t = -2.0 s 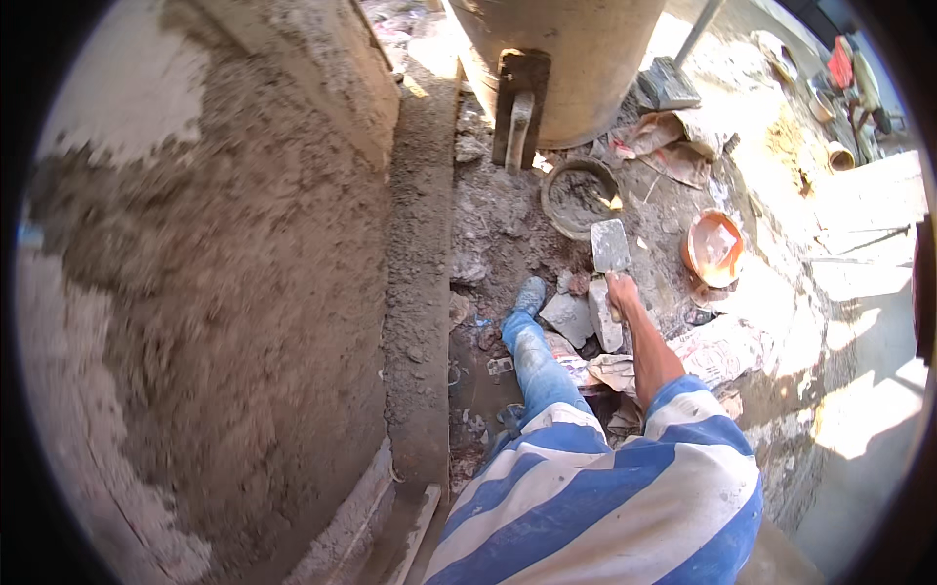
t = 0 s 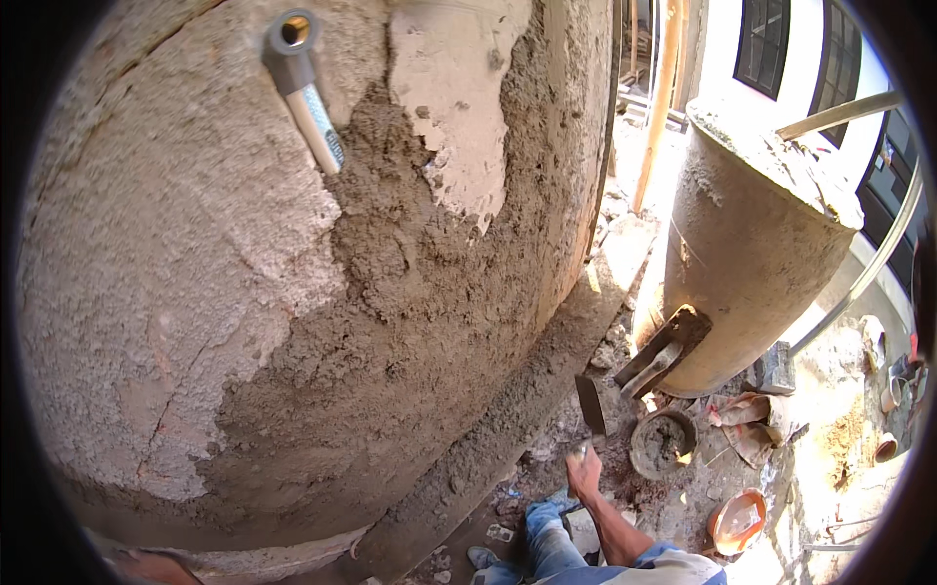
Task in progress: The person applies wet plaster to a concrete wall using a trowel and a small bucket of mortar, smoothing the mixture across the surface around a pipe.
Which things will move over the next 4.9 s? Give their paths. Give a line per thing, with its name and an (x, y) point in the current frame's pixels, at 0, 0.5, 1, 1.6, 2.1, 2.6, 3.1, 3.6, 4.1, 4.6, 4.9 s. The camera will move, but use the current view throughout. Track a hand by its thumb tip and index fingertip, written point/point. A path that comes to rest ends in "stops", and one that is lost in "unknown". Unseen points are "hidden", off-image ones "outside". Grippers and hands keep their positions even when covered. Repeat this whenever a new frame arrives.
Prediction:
steel trowel with wooden handle: (590, 420) (653, 475) (645, 456) (796, 429) (542, 414) (548, 233) (538, 130) (585, 166) (776, 416) (540, 322) (537, 256)
right hand: (575, 451)/(583, 447) (648, 475)/(642, 483) (640, 458)/(636, 465) (777, 425)/(776, 424) (509, 439)/(511, 436) (529, 215)/(517, 222) (497, 111)/(483, 119) (616, 170)/(579, 189) (701, 374)/(705, 375) (497, 344)/(497, 348) (500, 288)/(501, 292)

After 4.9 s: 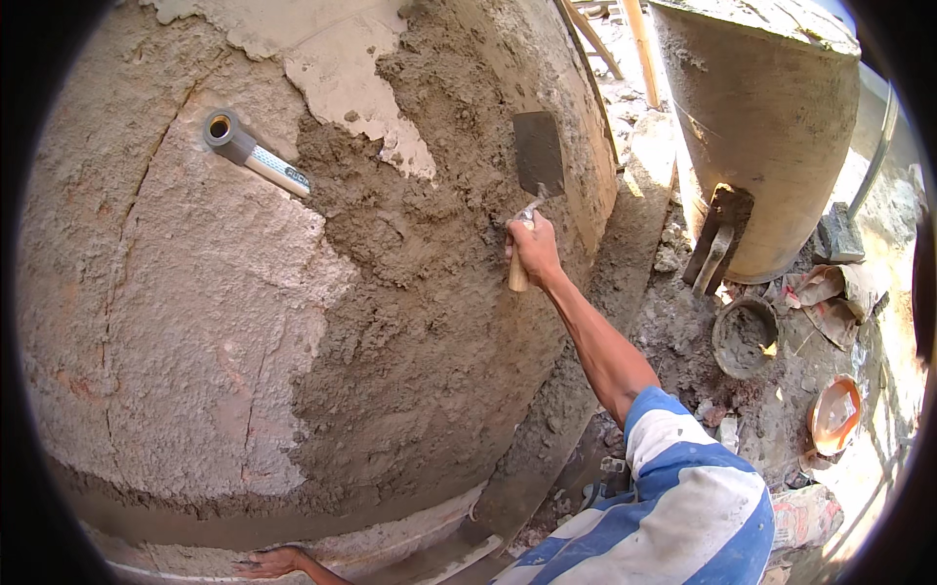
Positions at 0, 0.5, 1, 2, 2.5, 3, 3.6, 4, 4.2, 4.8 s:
steel trowel with wooden handle: (536, 183) (487, 291) (807, 340) (745, 360) (750, 348) (902, 308) (640, 403) (761, 371) (741, 362) (740, 369)
left hand: (248, 556)/(231, 563) (247, 551)/(232, 557) (252, 547)/(235, 553) (507, 546)/(506, 554) (537, 501)/(531, 503) (522, 508)/(520, 503) (536, 532)/(534, 528) (525, 538)/(522, 536) (529, 529)/(525, 530) (531, 497)/(532, 495)
right hand: (513, 225)/(516, 228) (482, 322)/(481, 326) (716, 293)/(719, 296) (734, 371)/(732, 375) (737, 368)/(736, 374) (869, 272)/(865, 271) (636, 423)/(639, 427) (754, 383)/(755, 390) (734, 368)/(735, 378) (728, 378)/(727, 382)

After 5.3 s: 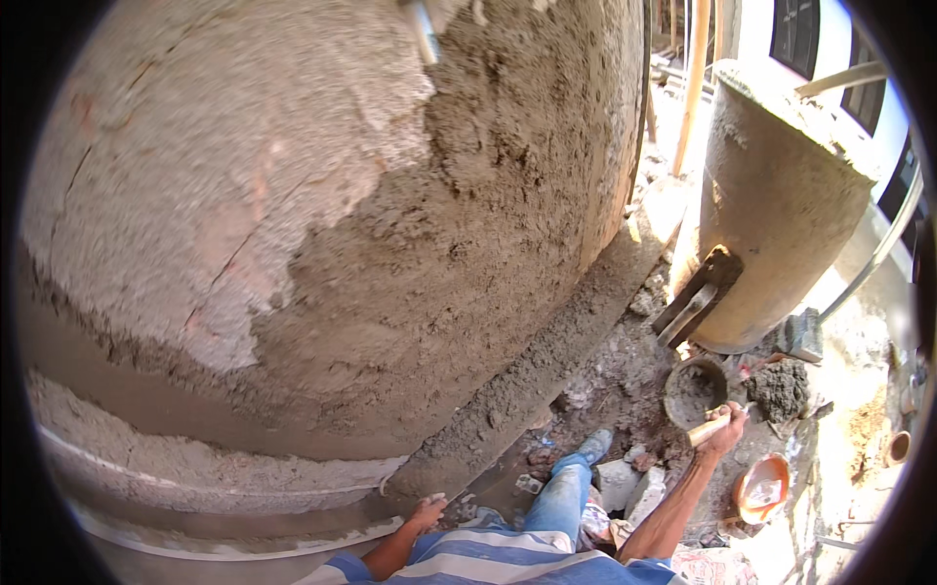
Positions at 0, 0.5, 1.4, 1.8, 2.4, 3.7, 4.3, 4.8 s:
steel trowel with wooden handle: (757, 404) (836, 402) (715, 425) (681, 414) (691, 408) (452, 452) (581, 258) (523, 198)
left hand: (446, 501)/(443, 496) (436, 534)/(432, 531) (427, 545)/(424, 548) (458, 540)/(451, 549) (468, 534)/(462, 534) (454, 553)/(451, 554) (424, 501)/(401, 487) (370, 546)/(282, 519)
right hand: (739, 405)/(730, 403) (785, 318)/(793, 342) (705, 439)/(708, 447) (675, 409)/(672, 420) (677, 418)/(677, 421) (436, 494)/(449, 478) (539, 285)/(543, 289) (484, 236)/(489, 245)

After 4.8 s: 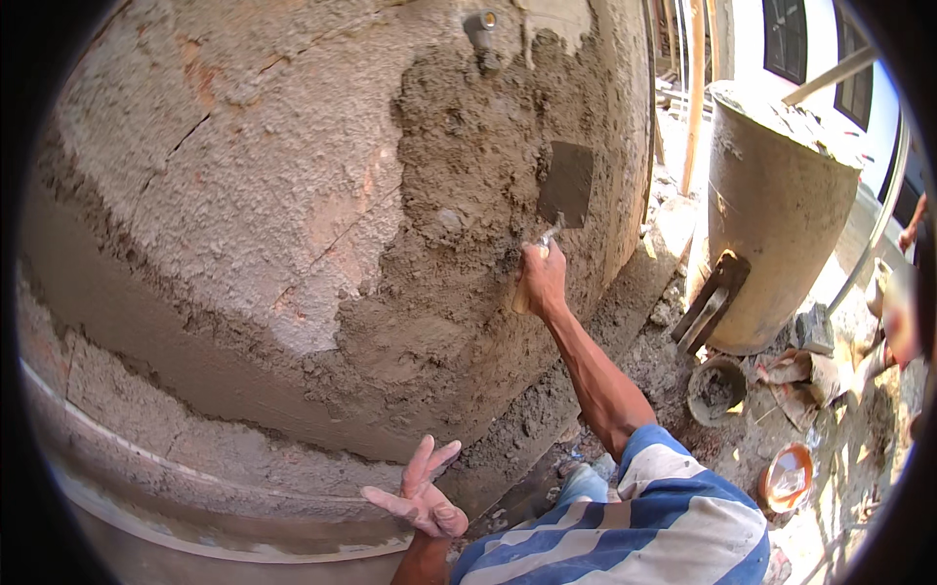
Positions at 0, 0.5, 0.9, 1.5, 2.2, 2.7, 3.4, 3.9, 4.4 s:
steel trowel with wooden handle: (558, 212) (514, 253) (433, 331) (889, 346) (633, 502) (540, 158) (675, 532) (741, 421) (736, 415)
left hand: (448, 507)/(358, 489) (443, 484)/(347, 460) (478, 510)/(393, 480) (528, 500)/(541, 479) (481, 550)/(475, 547) (494, 498)/(493, 500) (509, 513)/(499, 516) (664, 390)/(654, 383) (693, 391)/(696, 383)
right hand: (527, 245)/(530, 253) (475, 298)/(480, 302) (431, 386)/(433, 389) (859, 289)/(859, 296) (612, 508)/(609, 512) (551, 222)/(558, 220) (656, 546)/(662, 553) (734, 437)/(738, 443) (734, 429)/(741, 433)

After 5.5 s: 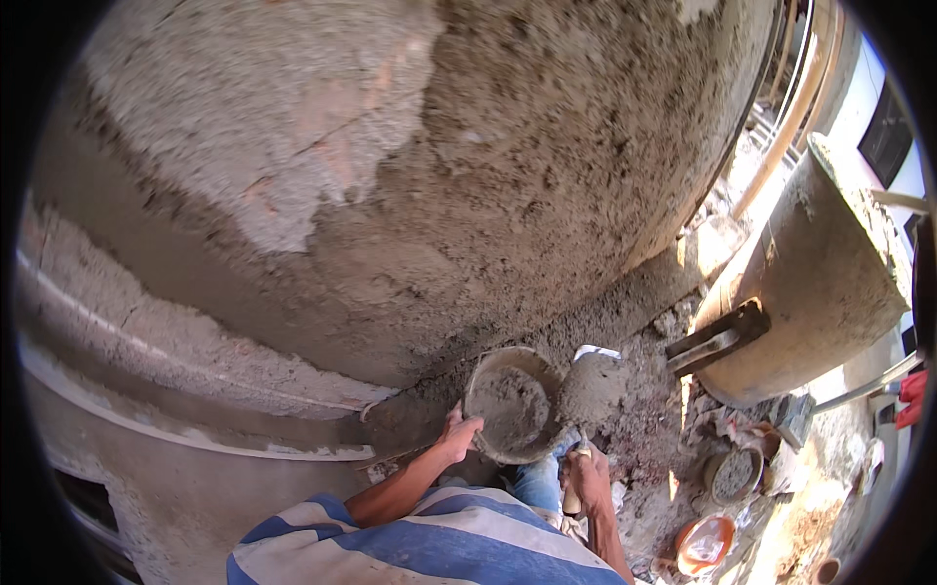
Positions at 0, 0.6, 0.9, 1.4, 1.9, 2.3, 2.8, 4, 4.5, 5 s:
steel trowel with wooden handle: (587, 414) outside outside (485, 498) (447, 538) (453, 538) (455, 529) (462, 248) (457, 491) (451, 531)
small gray mortar bucket: (514, 404) (401, 456) (388, 474) (421, 502) (427, 511) (448, 516) (429, 501) (401, 493) (400, 507) (423, 515)
left hand: (479, 426)/(473, 402) (391, 476)/(381, 468) (400, 498)/(394, 488) (412, 523)/(400, 519) (410, 533)/(404, 509) (430, 533)/(423, 507) (410, 522)/(405, 502) (391, 515)/(381, 514) (398, 526)/(383, 505) (403, 536)/(395, 512)
right hand: (576, 455)/(571, 455) (794, 571)/(790, 566) outside/(727, 578) (501, 528)/(504, 519) (461, 543)/(464, 550) (461, 561)/(464, 560) (462, 561)/(465, 560) (446, 371)/(457, 365) (467, 521)/(471, 519) (466, 562)/(468, 560)

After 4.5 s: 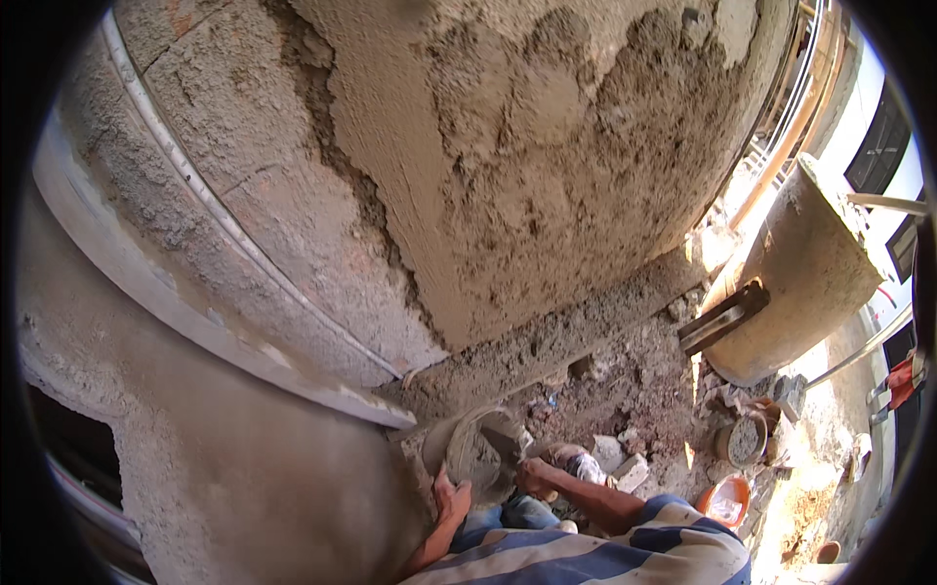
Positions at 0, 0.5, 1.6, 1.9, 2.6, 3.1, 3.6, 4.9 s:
steel trowel with wooden handle: (509, 452) (535, 473) (824, 370) (543, 351) (544, 461) (553, 479) (622, 394) (447, 260)
small gray mortar bucket: (477, 455) (517, 445) (444, 452) (444, 456) (540, 433) (560, 443) (491, 426) (414, 471)
left hand: (467, 481)/(448, 461) (486, 483)/(476, 458) (423, 480)/(416, 473) (426, 478)/(412, 475) (507, 467)/(499, 439) (523, 475)/(515, 444) (467, 457)/(451, 448) (415, 491)/(404, 484)
right hand: (519, 481)/(523, 480) (551, 504)/(550, 503) (806, 300)/(802, 300) (537, 390)/(547, 374) (555, 470)/(556, 481) (560, 505)/(558, 506) (601, 443)/(598, 437) (384, 275)/(389, 273)

